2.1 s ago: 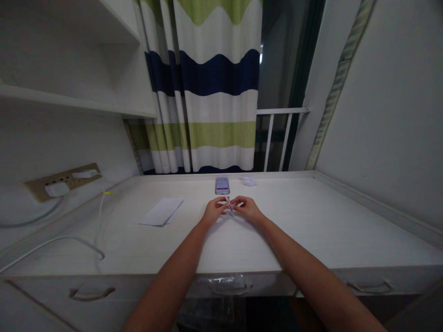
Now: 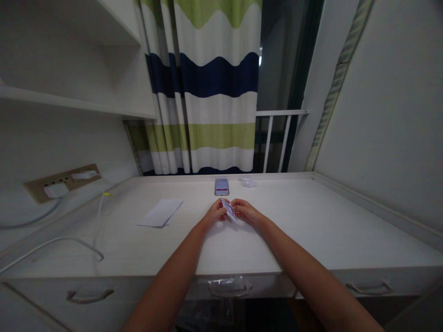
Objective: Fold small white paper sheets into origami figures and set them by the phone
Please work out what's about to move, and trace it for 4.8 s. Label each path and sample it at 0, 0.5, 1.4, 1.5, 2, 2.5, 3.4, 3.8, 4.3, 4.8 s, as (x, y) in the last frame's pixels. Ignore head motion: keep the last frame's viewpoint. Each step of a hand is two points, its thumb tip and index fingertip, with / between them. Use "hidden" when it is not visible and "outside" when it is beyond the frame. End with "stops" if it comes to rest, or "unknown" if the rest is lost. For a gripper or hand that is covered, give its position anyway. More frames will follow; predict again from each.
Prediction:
white folded origami figure: (229, 210) (228, 210) (228, 210) (229, 210) (230, 209) (231, 208) (231, 208) (232, 207) (224, 200) (228, 197)
left hand: (229, 211)/(229, 204) (227, 215)/(228, 205) (230, 210)/(229, 205) (230, 210)/(230, 205) (231, 211)/(229, 205) (231, 212)/(230, 204) (231, 211)/(231, 203) (232, 210)/(231, 202) (222, 198)/(220, 200) (221, 198)/(221, 200)
right hand: (232, 210)/(233, 207) (232, 209)/(233, 207) (231, 209)/(232, 207) (231, 209)/(233, 207) (233, 207)/(235, 205) (233, 207)/(235, 205) (234, 205)/(236, 204) (234, 205)/(236, 204) (235, 202)/(234, 202) (239, 199)/(241, 200)

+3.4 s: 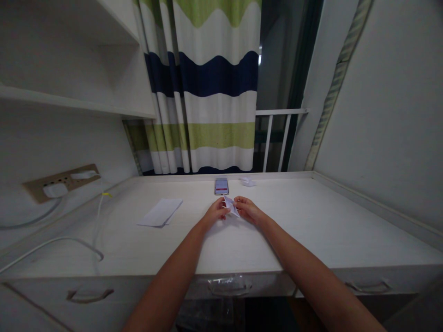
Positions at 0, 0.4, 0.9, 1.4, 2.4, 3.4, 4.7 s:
white folded origami figure: (231, 207) (232, 207) (224, 199) (227, 196) (250, 188) stops
left hand: (231, 210)/(231, 202) (232, 209)/(230, 202) (222, 198)/(220, 199) (221, 198)/(220, 199) (221, 199)/(221, 200) (222, 198)/(221, 200) (179, 203)/(178, 201)
right hand: (234, 204)/(236, 204) (234, 204)/(235, 204) (234, 202)/(234, 201) (239, 199)/(241, 200) (258, 187)/(257, 186) (257, 185)/(257, 186) (229, 202)/(230, 205)

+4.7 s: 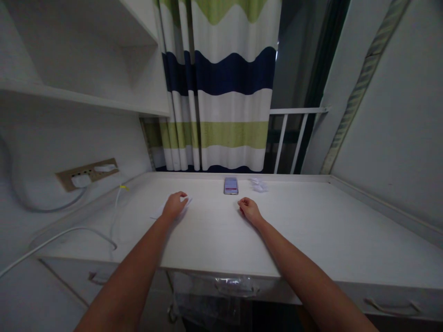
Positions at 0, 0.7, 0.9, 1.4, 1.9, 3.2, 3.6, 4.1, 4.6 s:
small white paper sheet: (176, 207) (175, 205) (175, 204) (179, 186) (238, 198) (237, 208) (236, 206) (236, 200) (238, 203)
left hand: (189, 199)/(188, 198) (180, 208)/(177, 200) (180, 208)/(179, 202) (180, 184)/(181, 182) (229, 190)/(237, 192) (226, 204)/(228, 203) (231, 203)/(227, 192) (234, 202)/(233, 200) (234, 203)/(232, 204)

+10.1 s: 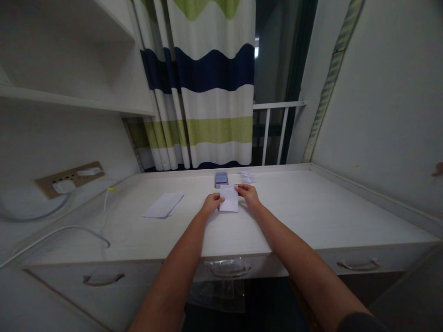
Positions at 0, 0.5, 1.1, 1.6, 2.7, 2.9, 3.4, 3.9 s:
right hand: (234, 188)/(236, 187) (235, 187)/(236, 188) (230, 194)/(231, 192) stops

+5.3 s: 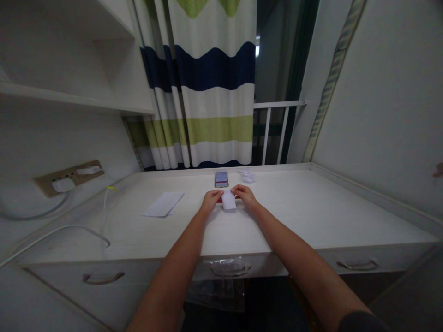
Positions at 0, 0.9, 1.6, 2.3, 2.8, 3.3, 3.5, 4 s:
left hand: (225, 192)/(226, 194) (228, 195)/(226, 198) (229, 196)/(225, 199) (229, 198)/(226, 198) (226, 200)/(223, 190) (231, 199)/(227, 195) stops

